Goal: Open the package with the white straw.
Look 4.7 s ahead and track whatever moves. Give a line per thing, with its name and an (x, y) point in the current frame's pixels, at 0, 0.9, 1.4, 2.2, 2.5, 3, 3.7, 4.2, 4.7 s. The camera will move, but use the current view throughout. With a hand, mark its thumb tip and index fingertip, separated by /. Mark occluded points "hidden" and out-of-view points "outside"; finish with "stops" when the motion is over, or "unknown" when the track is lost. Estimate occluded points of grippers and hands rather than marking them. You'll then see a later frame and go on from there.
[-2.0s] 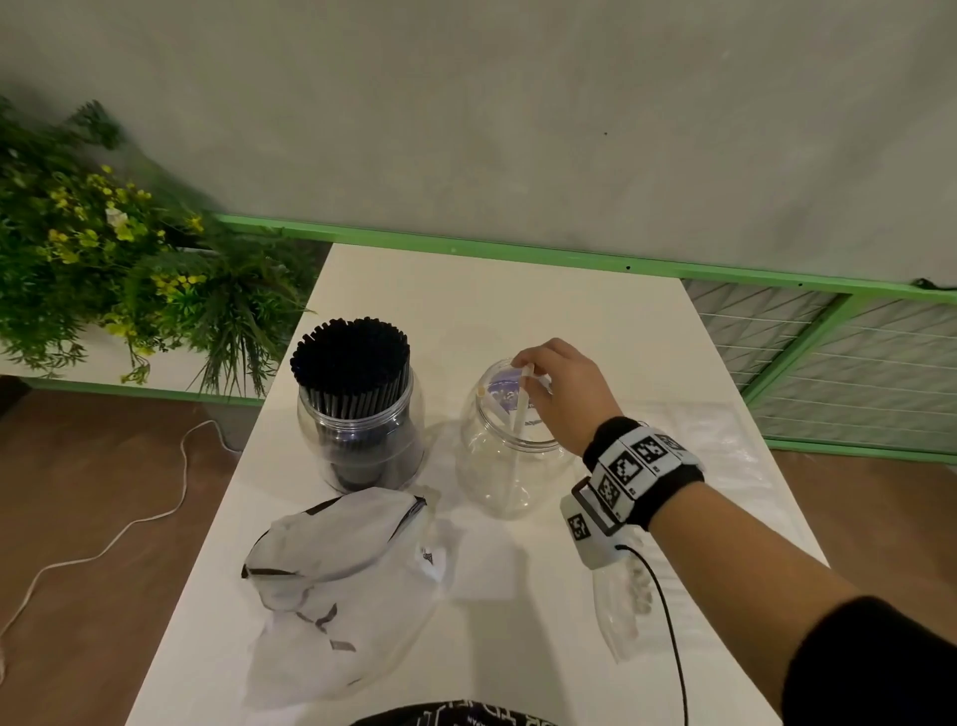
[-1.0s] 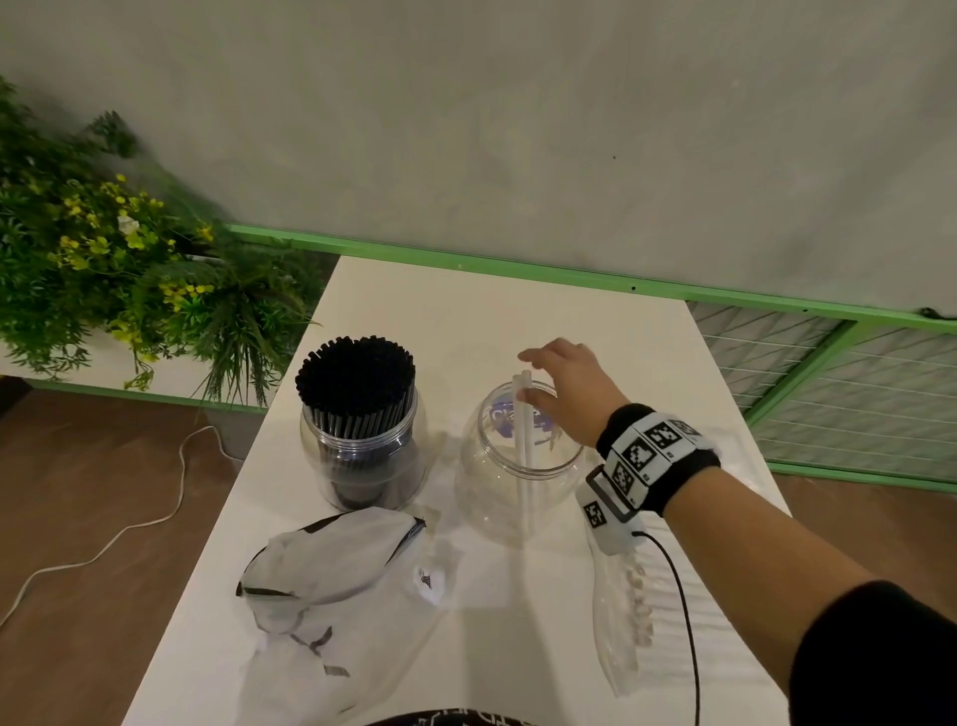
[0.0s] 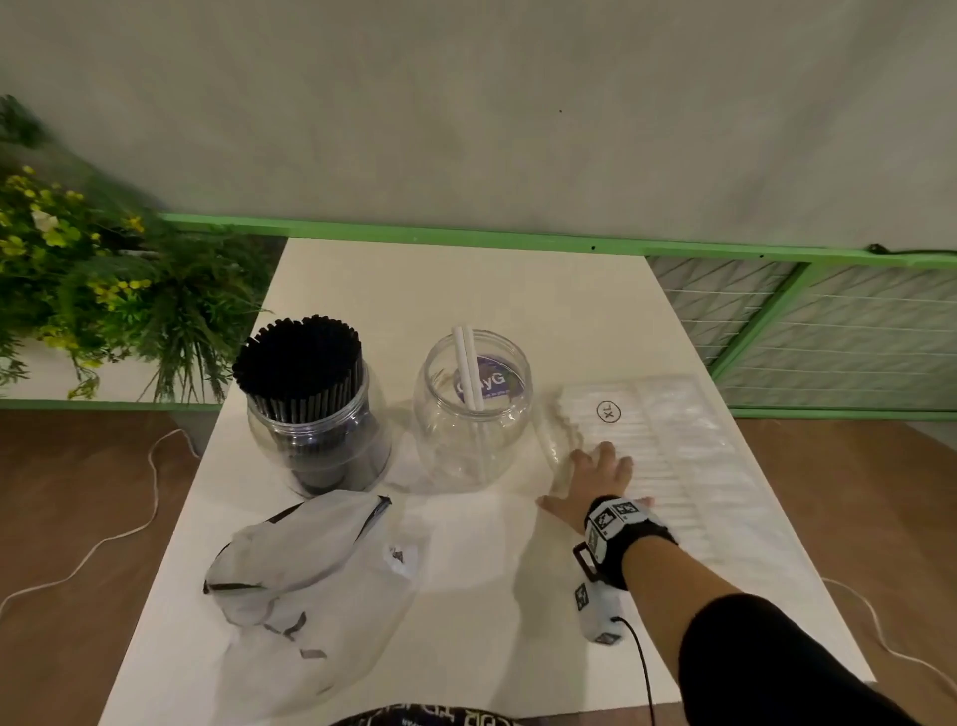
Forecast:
clear plastic straw package: hidden hidden hidden (687, 460) (670, 448) (687, 451) (603, 447) (606, 442) (659, 394)
large bundle of white straws: hidden hidden hidden (665, 473) (653, 473) (673, 464) (605, 467) (609, 462) (660, 410)

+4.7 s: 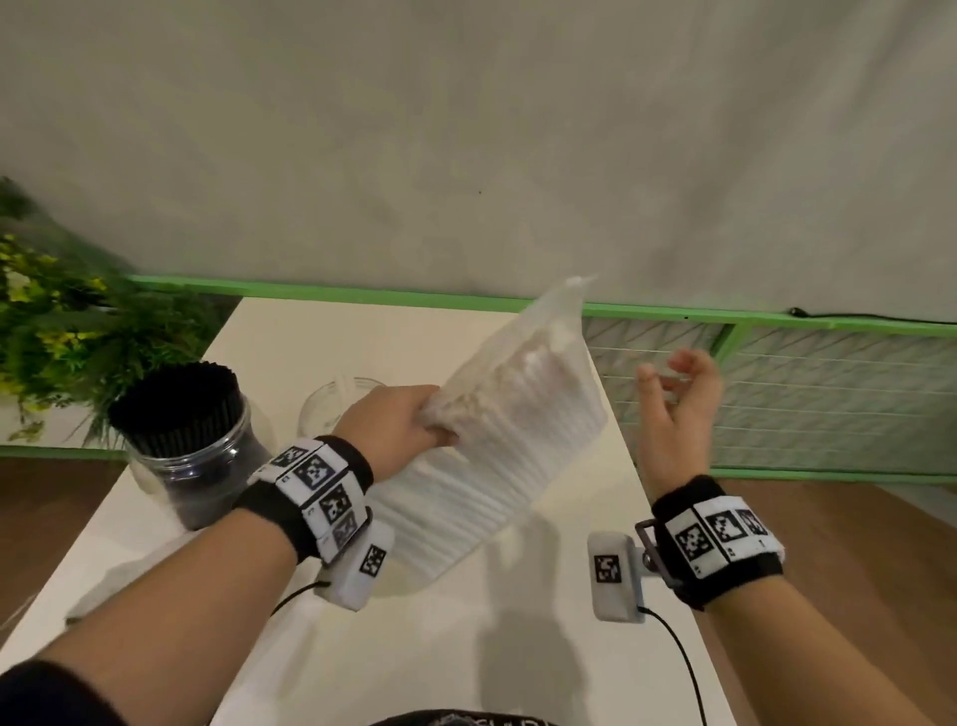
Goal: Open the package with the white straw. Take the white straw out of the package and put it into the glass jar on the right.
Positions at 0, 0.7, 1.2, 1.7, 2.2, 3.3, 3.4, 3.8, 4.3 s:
clear plastic straw package: (486, 434) (469, 409) (465, 406) (468, 440) (476, 457) (490, 429) (490, 437) (484, 440) (468, 467)
large bundle of white straws: (486, 449) (484, 415) (469, 425) (467, 455) (474, 476) (468, 502) (468, 509) (458, 517) (431, 536)
left hand: (463, 434)/(452, 421) (418, 456)/(413, 425) (412, 414)/(404, 407) (406, 453)/(410, 446) (388, 442)/(406, 449) (371, 416)/(394, 409) (373, 418)/(398, 414) (366, 438)/(383, 438) (417, 441)/(420, 449)
right hand: (645, 365)/(672, 348) (583, 379)/(579, 362) (594, 360)/(576, 348) (582, 402)/(582, 382) (577, 397)/(569, 389) (622, 376)/(607, 358) (617, 377)/(598, 372) (613, 383)/(593, 389) (445, 542)/(450, 423)

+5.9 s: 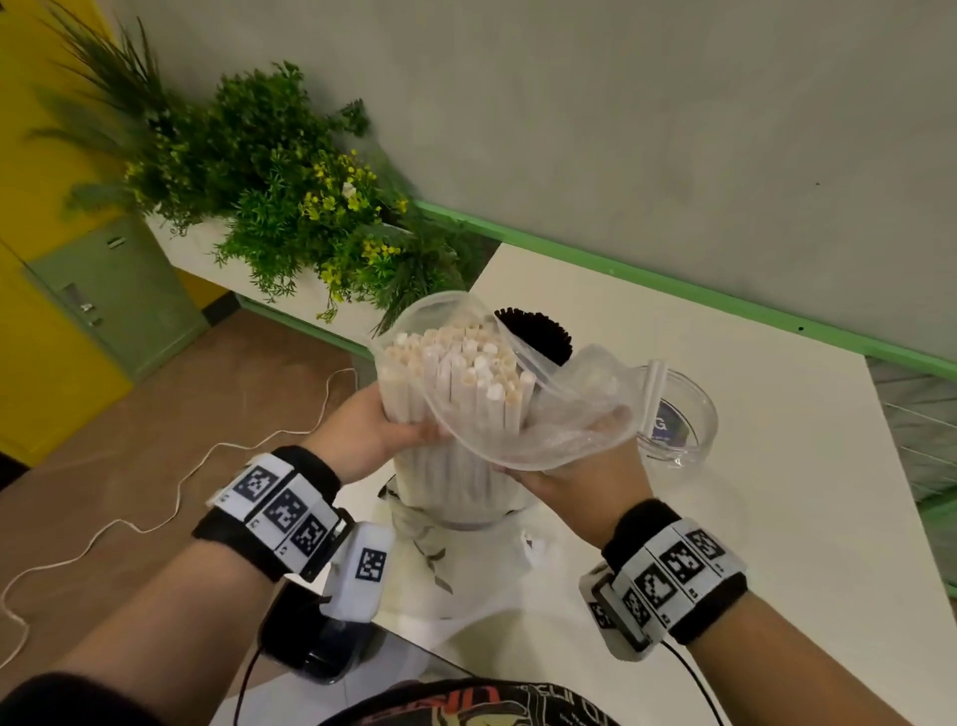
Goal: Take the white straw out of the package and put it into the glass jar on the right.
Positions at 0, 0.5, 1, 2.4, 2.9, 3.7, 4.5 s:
clear plastic straw package: (501, 412) (489, 406) (519, 438) (505, 453) (495, 457) (499, 456) (499, 479)
large bundle of white straws: (461, 412) (453, 405) (493, 438) (487, 450) (476, 453) (497, 445) (505, 451)
left hand: (463, 436)/(453, 385) (437, 424)/(438, 394) (474, 454)/(474, 437) (416, 409)/(449, 373) (421, 422)/(441, 397) (495, 451)/(495, 378) (516, 468)/(501, 365)

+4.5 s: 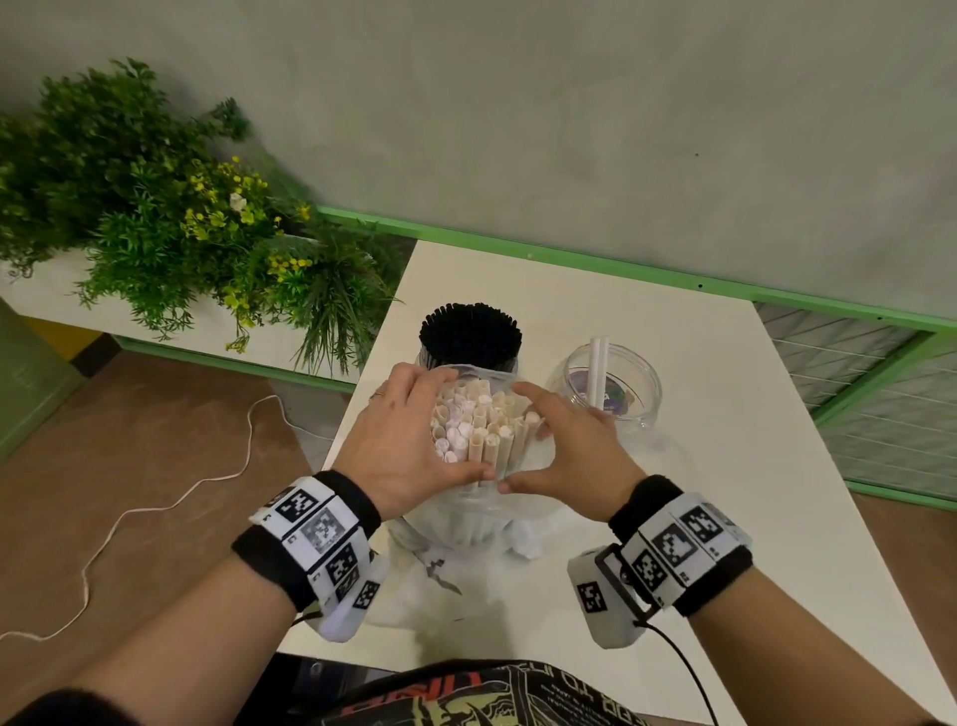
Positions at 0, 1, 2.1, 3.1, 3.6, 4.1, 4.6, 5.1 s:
clear plastic straw package: (478, 486) (461, 534) (476, 518) (497, 529) (484, 539) (495, 539) (492, 539) (499, 530)
large bundle of white straws: (478, 457) (457, 481) (476, 466) stops
left hand: (495, 472)/(458, 369) (378, 457)/(407, 448) (518, 448)/(533, 406) (521, 427)/(541, 403) (517, 426)/(535, 402) (514, 431)/(531, 409) (508, 432)/(519, 418) (502, 424)/(510, 414)
right hand: (494, 487)/(510, 381) (476, 487)/(497, 453) (504, 492)/(544, 453) (452, 589)/(487, 601) (536, 580)/(537, 501) (520, 506)/(524, 499) (509, 521)/(521, 516) (550, 518)/(552, 503)

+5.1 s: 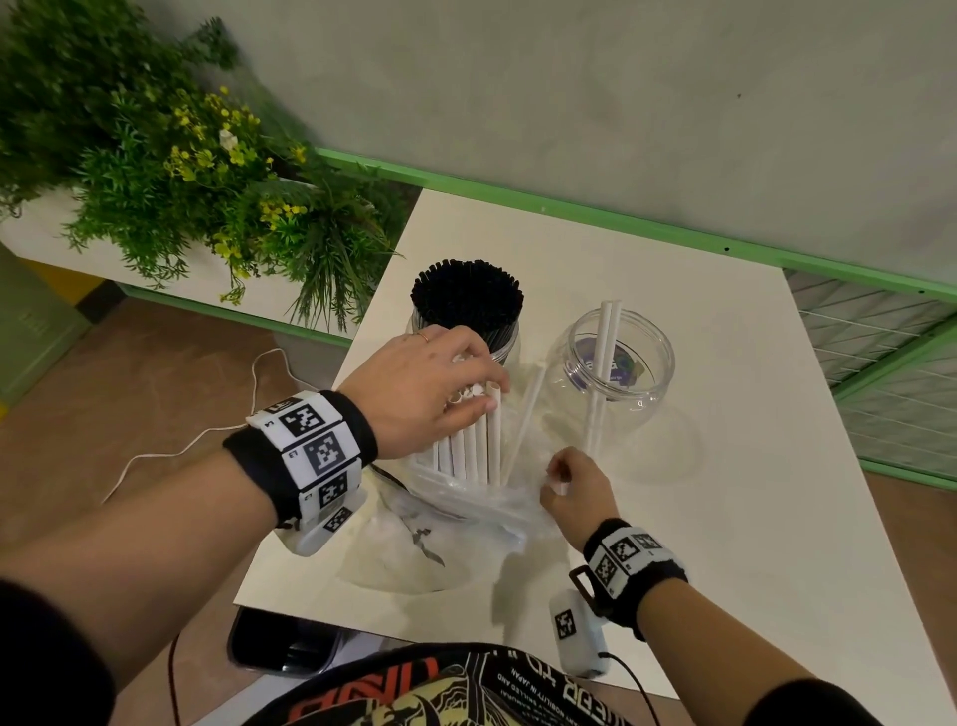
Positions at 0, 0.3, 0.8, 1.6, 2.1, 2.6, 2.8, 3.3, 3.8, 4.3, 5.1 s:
clear plastic straw package: (490, 501) (486, 507) (492, 514) (487, 512) (487, 515) (479, 521) stops
handful of white straws: hidden hidden hidden hidden hidden hidden hidden hidden (531, 425) (528, 418) (549, 417)
left hand: (494, 398)/(505, 385) (499, 400)/(509, 388) (499, 398)/(509, 386) (504, 402)/(511, 389) (511, 410)/(520, 396) (525, 425)/(536, 385) (493, 437)/(485, 334) (490, 438)/(479, 342) (494, 409)/(493, 360) (496, 400)/(495, 368) (502, 390)/(496, 381)
right hand: (545, 491)/(548, 476) (554, 522)/(502, 486) (533, 535)/(537, 527) (550, 505)/(511, 463) (531, 507)/(522, 456) (497, 462)/(526, 370) (494, 452)/(507, 384) (485, 442)/(490, 399) (496, 418)/(506, 406) (497, 403)/(513, 379) (553, 364)/(552, 321)

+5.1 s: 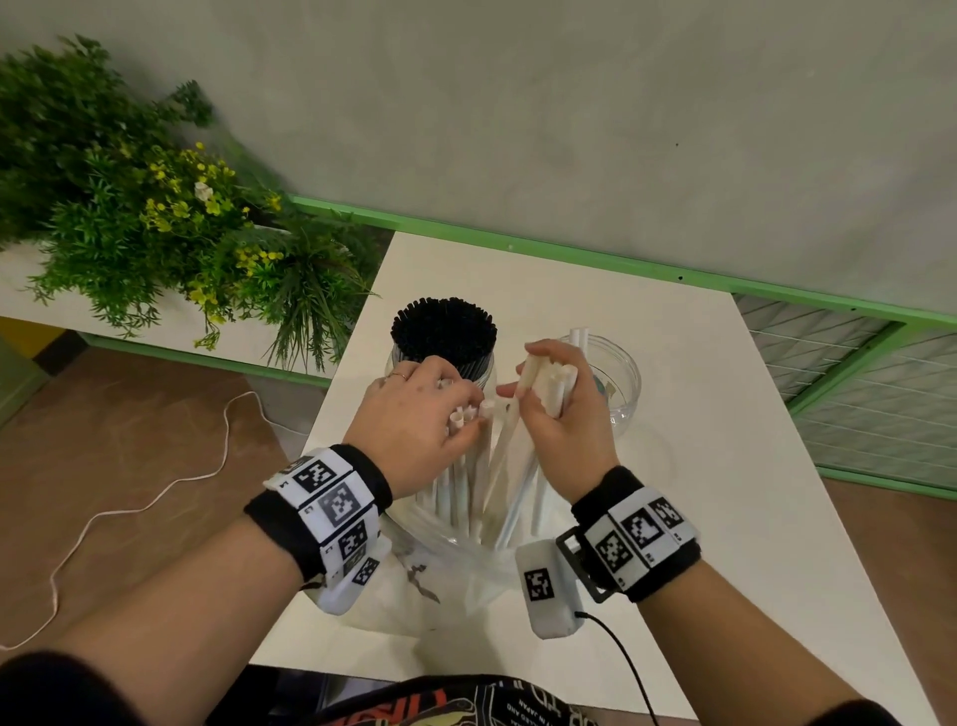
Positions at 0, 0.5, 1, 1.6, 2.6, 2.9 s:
handful of white straws: (528, 442) (666, 281) (610, 359) (588, 375) (583, 369) (577, 374)
right hand: (528, 392)/(525, 351) (702, 214)/(745, 158) (622, 314)/(635, 288) (608, 326)/(598, 293) (586, 325)/(588, 317) (583, 320)/(584, 318)

